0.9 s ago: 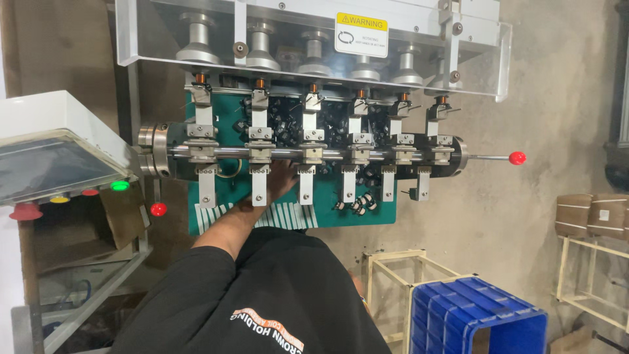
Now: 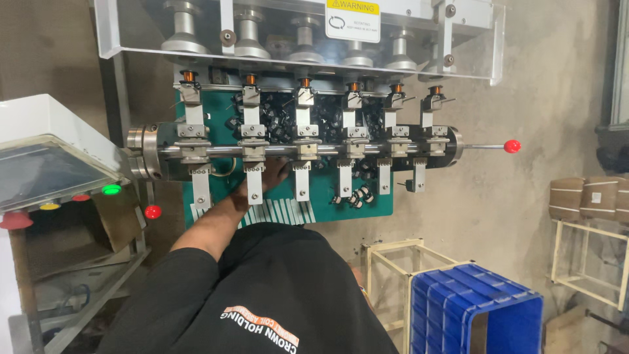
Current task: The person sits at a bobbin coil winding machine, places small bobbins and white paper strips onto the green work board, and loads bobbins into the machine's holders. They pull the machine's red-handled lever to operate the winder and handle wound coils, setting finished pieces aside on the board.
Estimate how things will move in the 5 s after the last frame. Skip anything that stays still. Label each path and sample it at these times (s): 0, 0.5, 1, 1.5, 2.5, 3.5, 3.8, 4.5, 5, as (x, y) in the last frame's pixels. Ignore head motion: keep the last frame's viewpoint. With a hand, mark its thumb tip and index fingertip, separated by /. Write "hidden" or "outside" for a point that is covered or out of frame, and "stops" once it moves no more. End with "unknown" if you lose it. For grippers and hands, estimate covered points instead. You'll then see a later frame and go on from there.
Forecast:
handful of black bobbins: hidden hidden (279, 178) (291, 217) (337, 222) (356, 209) (366, 207) (341, 209) (325, 217)
black plastic bobbin: hidden hidden hidden (314, 207) (361, 213) (413, 193) stops
left hand: (293, 167)/(287, 158) (287, 162)/(285, 162) (292, 170)/(288, 168) (303, 199)/(306, 203) (347, 205)/(354, 210) (366, 212)/(359, 197) (371, 212)/(370, 196) (354, 211)/(347, 192) (331, 220)/(326, 202)
right hand: (335, 256)/(336, 257) (334, 256)/(337, 256) (349, 256)/(353, 257) (303, 212)/(307, 193) (356, 210)/(352, 205) (402, 189)/(396, 189) (395, 195)/(381, 196) (370, 197)/(362, 193) (378, 191)/(367, 191)

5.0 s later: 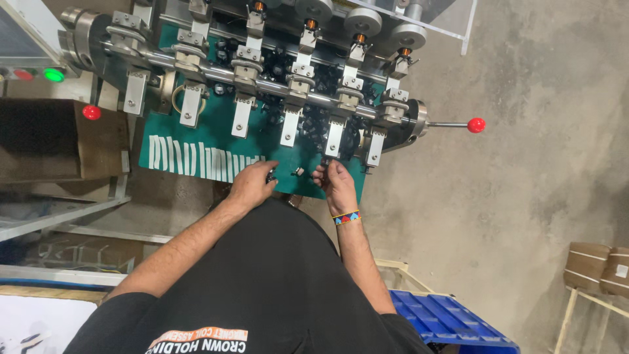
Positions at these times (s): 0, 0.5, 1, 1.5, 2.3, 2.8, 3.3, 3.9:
handful of black bobbins: (269, 175) (278, 173) (251, 176) (247, 174) (226, 161) (204, 171) (205, 158) (192, 159)
black plastic bobbin: hidden (287, 167) (286, 152) stops
left hand: (275, 180)/(274, 160) (280, 177)/(285, 160) (257, 176)/(260, 166) (252, 178)/(257, 166) (237, 156)/(238, 149) (214, 152)/(217, 160) (208, 158)/(216, 145) (191, 162)/(189, 147)
right hand: (334, 163)/(324, 163) (288, 174)/(286, 170) (292, 154)/(290, 154) (296, 151)/(291, 154) (243, 172)/(251, 157) (248, 152)/(249, 151) (243, 153)/(236, 154) (207, 158)/(205, 158)

